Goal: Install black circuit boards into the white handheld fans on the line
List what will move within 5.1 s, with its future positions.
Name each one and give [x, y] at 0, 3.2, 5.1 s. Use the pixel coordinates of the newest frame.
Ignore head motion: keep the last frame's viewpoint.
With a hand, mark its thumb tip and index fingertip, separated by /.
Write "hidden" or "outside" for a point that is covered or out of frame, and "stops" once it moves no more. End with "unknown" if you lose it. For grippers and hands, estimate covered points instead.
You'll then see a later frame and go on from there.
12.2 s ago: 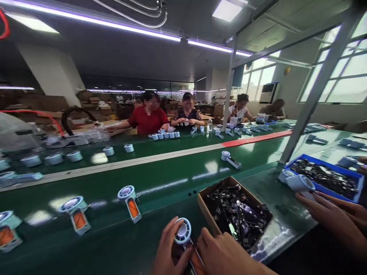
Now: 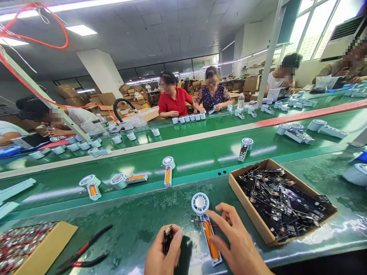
right hand: [218, 235]/[208, 217] [215, 225]/[208, 211] unknown

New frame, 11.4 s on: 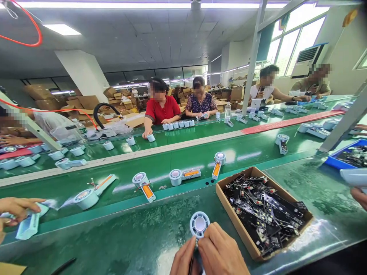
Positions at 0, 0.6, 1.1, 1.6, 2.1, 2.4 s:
white handheld fan: [200, 234] [203, 241] [206, 247] [206, 248] [204, 243] [206, 248]
black circuit board: [194, 256] [193, 263] [192, 269] outside hidden hidden

